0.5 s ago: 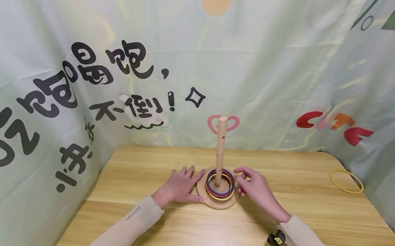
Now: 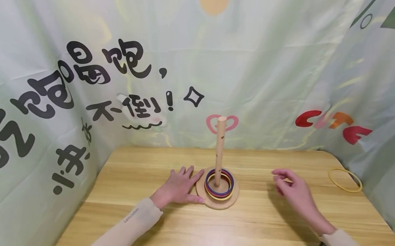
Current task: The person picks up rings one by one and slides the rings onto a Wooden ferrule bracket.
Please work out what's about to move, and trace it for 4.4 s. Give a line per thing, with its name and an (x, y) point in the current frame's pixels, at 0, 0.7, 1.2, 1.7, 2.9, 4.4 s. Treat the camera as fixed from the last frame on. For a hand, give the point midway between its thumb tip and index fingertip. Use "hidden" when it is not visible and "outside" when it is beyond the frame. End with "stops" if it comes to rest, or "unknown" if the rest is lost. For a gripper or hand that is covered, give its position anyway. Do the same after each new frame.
yellow plastic ring: (345, 180) (344, 180) (337, 181) (310, 186) (241, 185) hidden
right hand: (277, 175) (346, 186) (338, 189) (315, 186) (255, 173) unknown

